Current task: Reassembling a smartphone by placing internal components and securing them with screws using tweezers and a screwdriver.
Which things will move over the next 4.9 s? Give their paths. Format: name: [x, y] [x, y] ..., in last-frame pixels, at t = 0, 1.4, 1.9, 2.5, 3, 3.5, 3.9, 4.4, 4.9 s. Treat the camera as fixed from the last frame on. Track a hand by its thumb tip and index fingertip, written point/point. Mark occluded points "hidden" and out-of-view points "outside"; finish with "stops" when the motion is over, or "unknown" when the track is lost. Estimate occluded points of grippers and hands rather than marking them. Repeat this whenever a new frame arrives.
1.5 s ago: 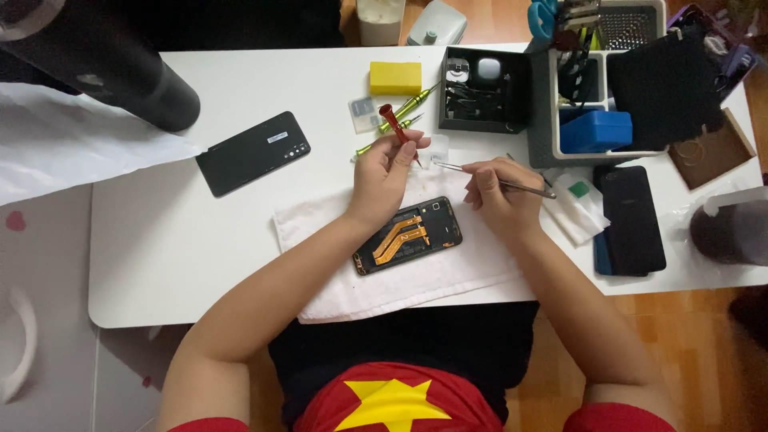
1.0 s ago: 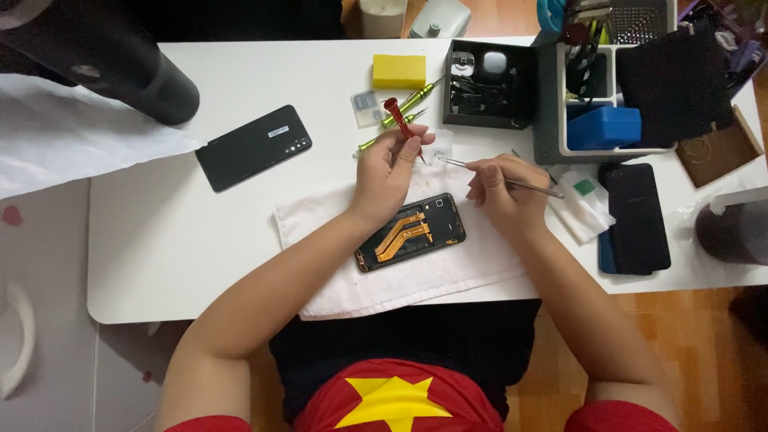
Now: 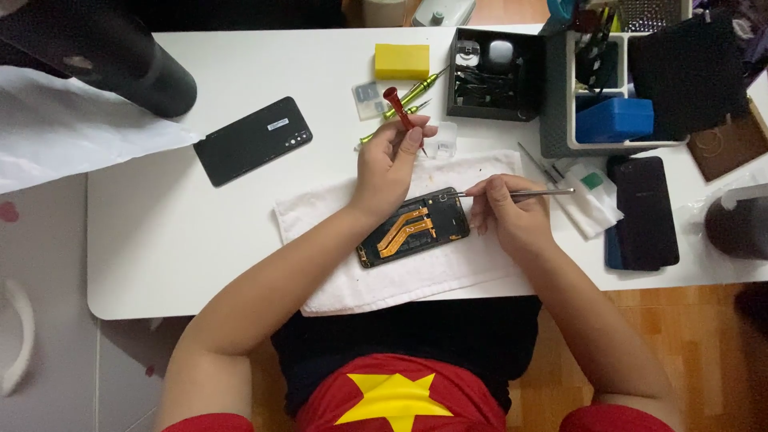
red precision screwdriver: [404, 118] [387, 155] [391, 156] [399, 158] [410, 167] [414, 172] [418, 177] [435, 179] [436, 170]
metal tweezers: [517, 193] [548, 176] [548, 176] [550, 176] [549, 176] [549, 176] [549, 176] [553, 176] [544, 194]
left hand: [416, 130]/[426, 121] [412, 166]/[401, 161] [415, 169]/[404, 162] [422, 174]/[410, 165] [431, 183]/[420, 171] [435, 186]/[425, 176] [436, 190]/[428, 181] [436, 189]/[447, 180] [424, 189]/[450, 178]
right hand: [487, 177]/[467, 196] [561, 144]/[520, 175] [559, 142]/[520, 172] [558, 143]/[517, 175] [557, 145]/[517, 176] [557, 144]/[516, 175] [557, 145]/[517, 175] [561, 145]/[520, 178] [516, 171]/[519, 215]

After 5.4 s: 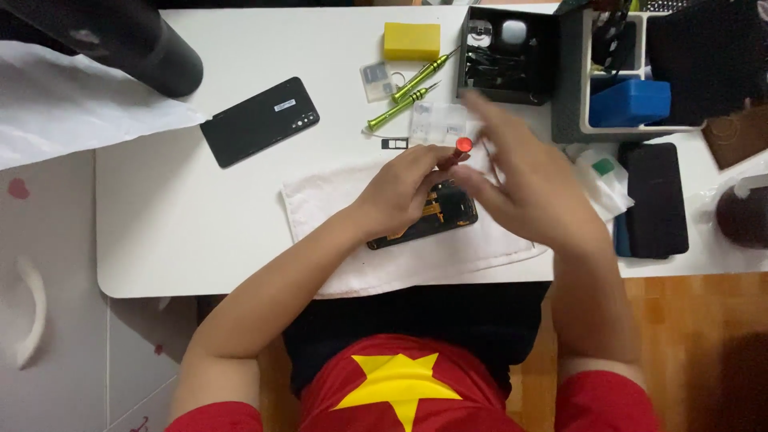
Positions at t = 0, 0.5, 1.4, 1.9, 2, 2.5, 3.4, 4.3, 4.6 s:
red precision screwdriver: [456, 155] [454, 159] [450, 168] [453, 165] [450, 167] [441, 171] [438, 156] [426, 147] [423, 143]
metal tweezers: hidden hidden hidden hidden hidden [509, 192] [548, 137] [524, 135] [548, 138]
left hand: [431, 177]/[456, 155] [439, 172]/[435, 178] [446, 170]/[449, 180] [446, 173]/[443, 178] [444, 182]/[451, 178] [436, 184]/[466, 163] [443, 175]/[457, 152] [438, 164]/[440, 135] [435, 161]/[437, 132]
right hand: [454, 176]/[467, 97] [424, 165]/[413, 146] [437, 166]/[447, 164] [432, 169]/[436, 155] [441, 166]/[452, 161] [537, 126]/[538, 152] [533, 140]/[535, 136] [520, 134]/[525, 135] [539, 138]/[542, 136]

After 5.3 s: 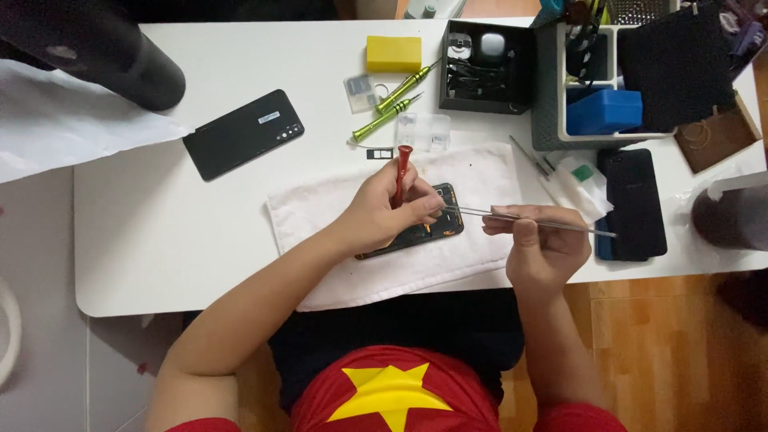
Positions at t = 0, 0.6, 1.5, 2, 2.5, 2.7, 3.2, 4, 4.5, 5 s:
red precision screwdriver: [401, 178] [392, 173] [364, 154] [372, 158] [374, 158] [378, 160] stops
metal tweezers: [532, 221] [512, 218] [504, 213] [490, 208] [489, 210] [490, 216] [482, 221] [483, 224] [482, 225] [527, 252]
left hand: [436, 202]/[413, 192] [429, 191]/[403, 186] [398, 155]/[374, 163] [404, 164]/[386, 166] [407, 165]/[392, 168] [410, 167]/[396, 168] [416, 174]/[397, 169] stops
right hand: [527, 220]/[530, 218] [500, 202]/[472, 205] [487, 206]/[475, 194] [472, 200]/[462, 189] [473, 202]/[462, 192] [476, 210]/[465, 199] [466, 216]/[456, 204] [464, 219]/[455, 208] [464, 219]/[456, 209] [504, 241]/[494, 230]

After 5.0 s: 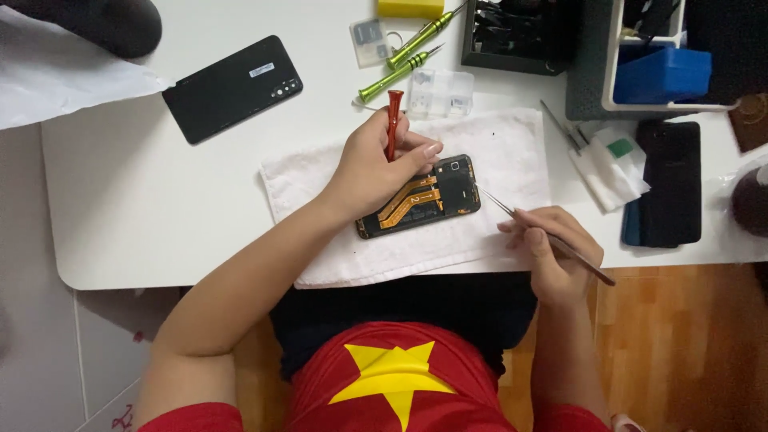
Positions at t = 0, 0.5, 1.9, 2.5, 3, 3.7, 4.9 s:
red precision screwdriver: [391, 130] [391, 129] [418, 124] [550, 212] [535, 219] stops
metal tweezers: [552, 239] [552, 240] [526, 166] stops
left hand: [432, 147]/[408, 141] [433, 147]/[407, 140] [416, 135]/[442, 149] [460, 226]/[471, 164] [458, 222]/[469, 174] stops
right hand: [526, 225]/[514, 211] [530, 223]/[515, 218] [561, 170]/[546, 136] [514, 207]/[522, 198] [511, 209]/[507, 201] [512, 208]/[505, 202] [507, 202]/[501, 198]

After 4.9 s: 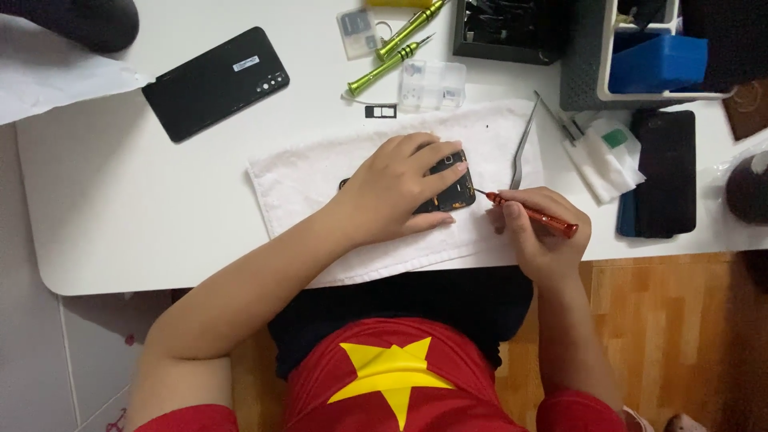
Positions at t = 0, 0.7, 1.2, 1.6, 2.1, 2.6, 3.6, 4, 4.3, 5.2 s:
red precision screwdriver: [528, 212] [512, 184] [494, 179] [495, 179] [496, 179] [497, 179] [491, 180] [479, 123] [403, 55] [413, 73]
left hand: [452, 218]/[465, 166] [484, 207]/[477, 168] [483, 182]/[492, 188] [479, 183]/[492, 188] [480, 185]/[499, 187] [494, 191]/[505, 189] [484, 190]/[484, 192] [477, 143]/[490, 138] [399, 77]/[420, 89] [431, 84]/[429, 86]
right hand: [502, 197]/[496, 193] [480, 170]/[498, 190] [510, 182]/[500, 154] [477, 168]/[541, 191] [473, 181]/[513, 176] [478, 183]/[500, 168] [504, 170]/[514, 177] [522, 163]/[543, 127] [539, 178]/[515, 166] [493, 134]/[492, 131]

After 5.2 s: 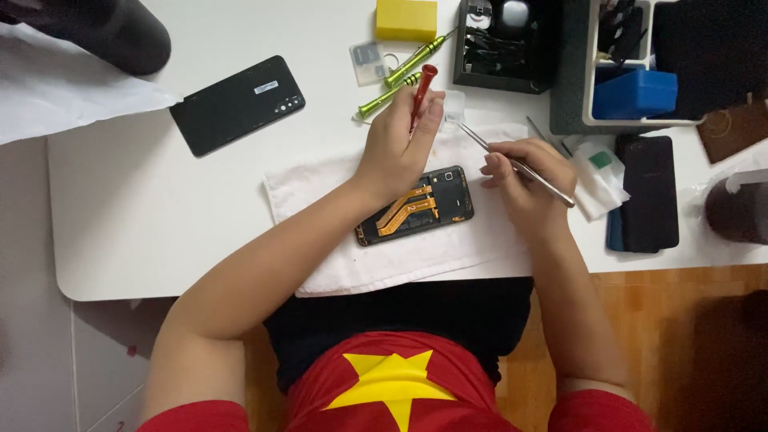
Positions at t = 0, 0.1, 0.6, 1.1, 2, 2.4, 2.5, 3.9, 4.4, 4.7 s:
red precision screwdriver: [420, 98] [419, 99] [420, 98] [420, 98] [423, 97] [445, 116] [460, 141] [433, 140] stops
metal tweezers: [517, 166] [513, 162] [502, 167] [502, 171] [528, 250] [534, 251] [540, 252] [518, 242] [495, 238] [490, 245]
left hand: [437, 108]/[434, 110] [435, 107]/[430, 118] [435, 106]/[428, 121] [436, 105]/[424, 123] [440, 111]/[425, 124] [458, 136]/[451, 128] [463, 166]/[458, 164] [468, 168]/[439, 156] [467, 166]/[439, 162] [463, 167]/[438, 164]
right hand: [491, 154]/[490, 150] [488, 151]/[487, 150] [477, 151]/[481, 148] [488, 159]/[486, 159] [511, 239]/[502, 239] [515, 240]/[508, 238] [519, 241]/[513, 238] [485, 235]/[496, 222] [476, 225]/[478, 222] [468, 228]/[470, 224]

